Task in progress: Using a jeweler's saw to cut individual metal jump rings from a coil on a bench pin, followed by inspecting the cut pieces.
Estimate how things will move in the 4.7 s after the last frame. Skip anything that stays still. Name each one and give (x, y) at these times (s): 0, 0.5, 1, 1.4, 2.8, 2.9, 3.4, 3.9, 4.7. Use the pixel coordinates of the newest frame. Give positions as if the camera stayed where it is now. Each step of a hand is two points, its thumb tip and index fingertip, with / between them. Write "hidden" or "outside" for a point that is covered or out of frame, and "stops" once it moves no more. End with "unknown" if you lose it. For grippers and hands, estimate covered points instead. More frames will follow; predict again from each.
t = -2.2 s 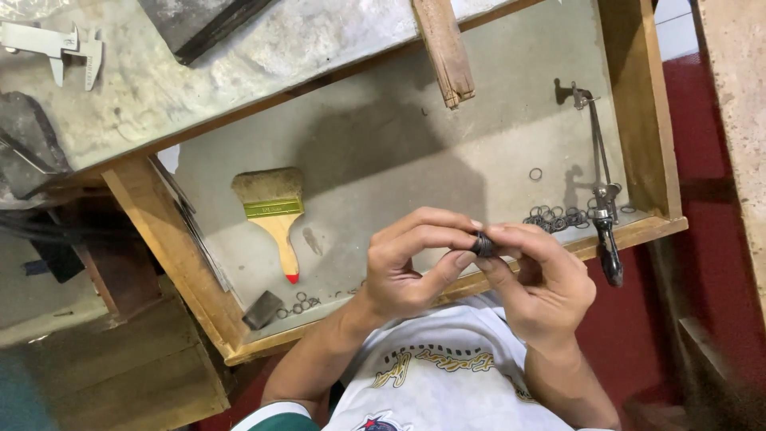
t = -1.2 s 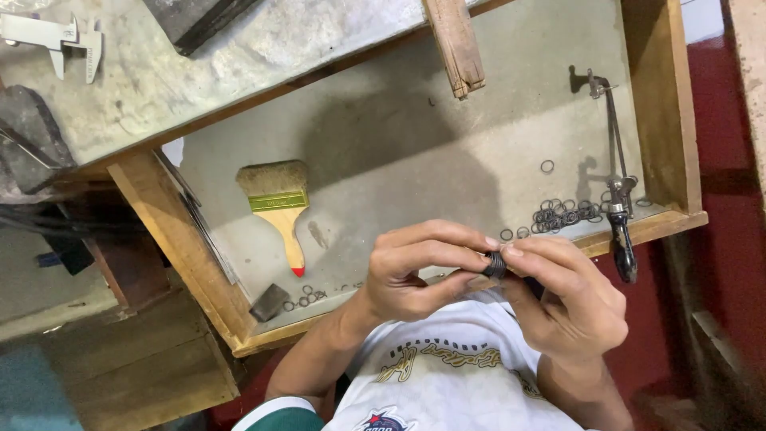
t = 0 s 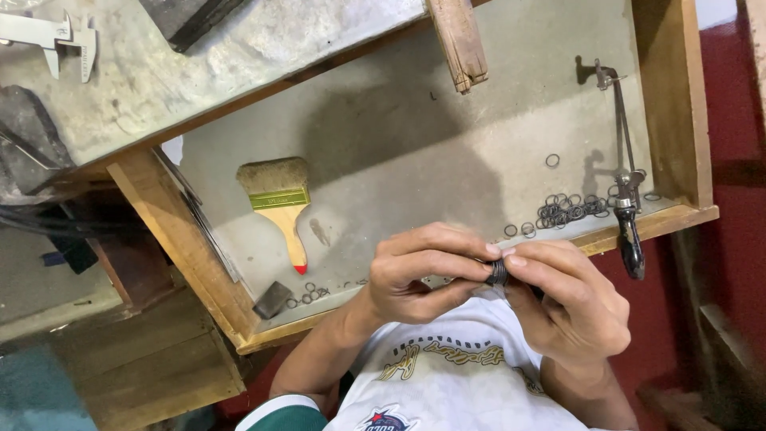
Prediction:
dark metal wire coil: (498, 272) (496, 271) (495, 269) (494, 271) (472, 280) (470, 281) (469, 278) (476, 241) (485, 245)
slender metal needle file: hidden hidden hidden hidden hidden outside (640, 157) (582, 337) (557, 344)
left hand: (481, 280)/(486, 270) (481, 278)/(486, 270) (480, 276)/(485, 268) (481, 277)/(484, 269) (456, 289)/(458, 281) (453, 291)/(457, 285) (456, 285)/(457, 280) (468, 254)/(467, 246) (476, 259)/(473, 249)
right hand: (504, 275)/(515, 262) (501, 273)/(512, 260) (502, 270)/(511, 261) (500, 271)/(508, 259) outside/(570, 17) (545, 9)/(551, 14) (556, 170)/(563, 162) (538, 301)/(544, 291) (505, 289)/(518, 281)

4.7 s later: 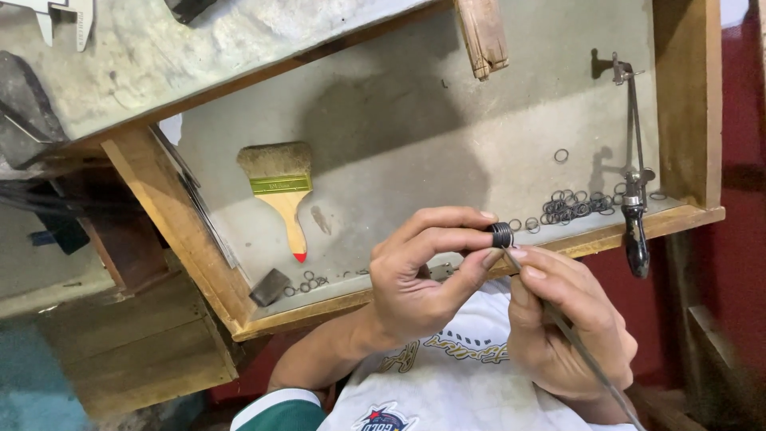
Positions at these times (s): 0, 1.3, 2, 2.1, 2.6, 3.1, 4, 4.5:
dark metal wire coil: (502, 235) (502, 238) (484, 230) (487, 233) (489, 248) (485, 301) (507, 280) (507, 273)
slender metal needle file: (572, 338) (576, 342) (651, 124) (657, 13) hidden hidden hidden hidden
left hand: (492, 249)/(489, 239) (493, 252)/(489, 242) (477, 244)/(474, 236) (479, 245)/(475, 238) (479, 257)/(477, 252) (470, 295)/(480, 293) (487, 286)/(502, 276) (490, 278)/(501, 268)
right hand: (519, 281)/(533, 274) (520, 282)/(531, 273) (613, 111)/(596, 126) (616, 33)/(604, 62) (561, 189)/(569, 136) (478, 300)/(513, 307) (490, 285)/(528, 277) (489, 284)/(527, 269)

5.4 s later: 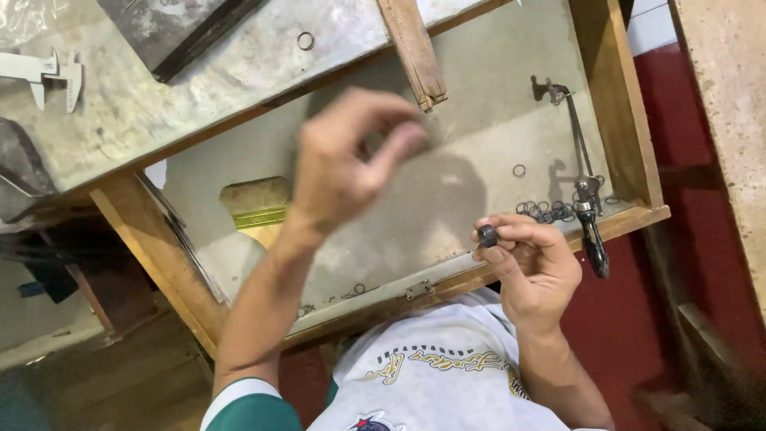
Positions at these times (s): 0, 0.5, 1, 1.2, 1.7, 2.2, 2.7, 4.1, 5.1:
dark metal wire coil: (487, 236) (486, 223) (481, 215) (476, 211) (442, 147) (435, 129) (434, 124) stops
jeweler's saw with black handle: (582, 177) (582, 177) (584, 178) (591, 170) (537, 65) (560, 49) (556, 71) (469, 111) (443, 138)
left hand: (411, 120)/(410, 106) (476, 218)/(485, 206) (470, 220)/(476, 215) (464, 218)/(471, 207) (434, 149)/(441, 142) (426, 129)/(433, 128) (423, 126)/(432, 127) (422, 118)/(434, 111) (426, 122)/(432, 118)
right hand: (487, 247)/(500, 234) (488, 227)/(498, 216) (573, 212)/(596, 212) (576, 210)/(586, 211) (441, 158)/(458, 138) (436, 134)/(450, 121) (434, 126)/(449, 116) (474, 146)/(464, 135) (455, 198)/(462, 166)

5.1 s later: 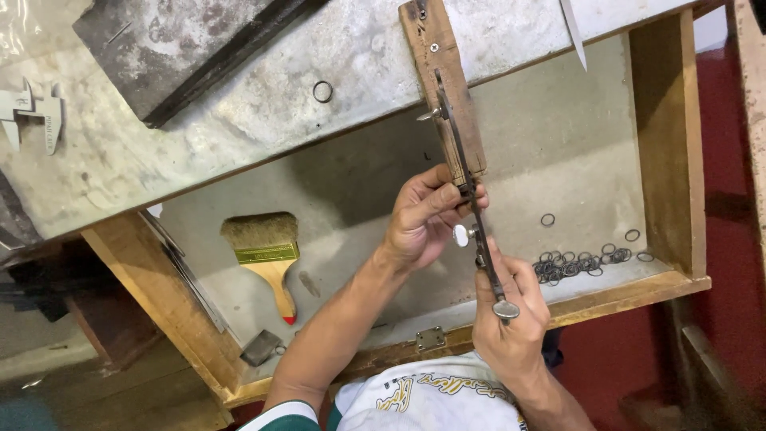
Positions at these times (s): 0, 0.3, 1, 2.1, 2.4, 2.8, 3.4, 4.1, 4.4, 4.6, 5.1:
dark metal wire coil: (467, 190) (467, 189) (465, 189) (465, 184) (462, 187) (462, 185) (461, 187) (461, 202) (463, 243) (474, 246) (499, 255)
jeweler's saw with black handle: (473, 204) (477, 205) (478, 200) (493, 202) (500, 230) (504, 227) (505, 250) (496, 272) (482, 316) (482, 337) (475, 364)
left hand: (457, 191)/(464, 185) (456, 190)/(460, 187) (456, 190)/(460, 185) (451, 182)/(458, 179) (450, 181)/(454, 179) (450, 182)/(452, 180) (451, 188)/(453, 178) (458, 207)/(465, 176) (462, 246)/(457, 223) (458, 269)/(462, 263) (465, 306)/(456, 304)
right hand: (483, 275)/(494, 245) (485, 283)/(495, 249) (482, 283)/(493, 245) (480, 253)/(477, 231) (482, 268)/(481, 241) (480, 263)/(479, 236) (483, 290)/(494, 252) (480, 307)/(496, 279) (475, 322)/(488, 305) (475, 331)/(490, 319) (474, 340)/(486, 334)

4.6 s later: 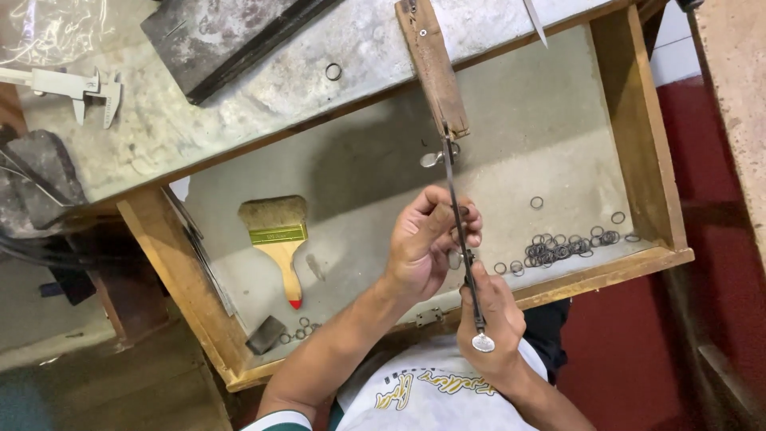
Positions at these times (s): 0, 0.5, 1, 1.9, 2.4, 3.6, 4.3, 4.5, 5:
dark metal wire coil: (463, 199) (486, 209) (509, 219) (441, 200) (403, 189) (487, 292) (487, 307) (487, 310) (486, 316)
jeweler's saw with black handle: (462, 239) (457, 258) (654, 236) (588, 233) stops
small dark metal jump ring: (333, 72) (333, 72) (333, 72) (344, 83) hidden hidden hidden hidden hidden
left hand: (447, 210)/(452, 211) (452, 234)/(446, 241) (512, 234)/(504, 222) (358, 100)/(345, 97) (406, 197)/(402, 188) (474, 305)/(476, 296) (468, 315)/(478, 306) (468, 320)/(477, 310) (473, 327)/(477, 314)
right hand: (468, 288)/(479, 267) (468, 297)/(475, 279) (568, 285)/(583, 257) (529, 221)/(553, 210) (455, 163)/(471, 145) (475, 290)/(497, 277) (494, 304)/(502, 294) (494, 308)/(502, 297) (492, 317)/(500, 306)

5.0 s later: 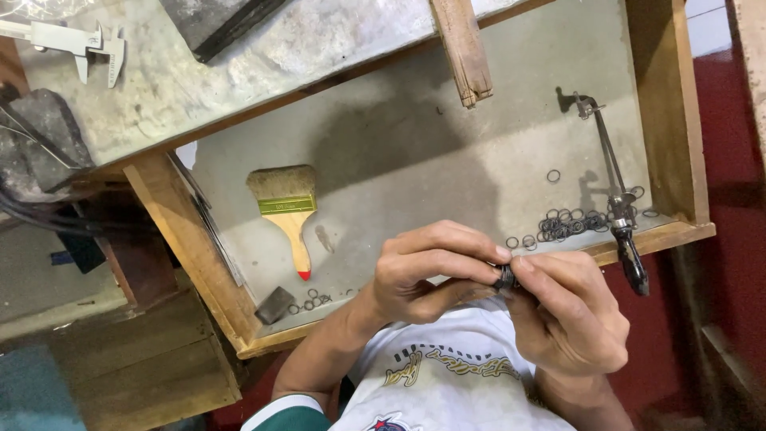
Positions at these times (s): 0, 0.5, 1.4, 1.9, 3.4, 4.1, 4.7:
dark metal wire coil: (505, 277) (503, 278) (498, 275) (467, 253) (489, 240) (489, 244) (478, 242)
slender metal needle file: hidden hidden hidden hidden (551, 355) (547, 346) (541, 335)
left hand: (492, 286)/(497, 273) (489, 285)/(495, 275) (484, 282)/(488, 273) (454, 263)/(456, 257) (481, 251)/(479, 245) (480, 257)/(480, 249) (472, 253)/(471, 247)
right hand: (509, 280)/(520, 267) (508, 279)/(518, 270) (511, 276)/(529, 265) outside (508, 278)/(521, 275) (508, 281)/(518, 278) (497, 270)/(505, 271)

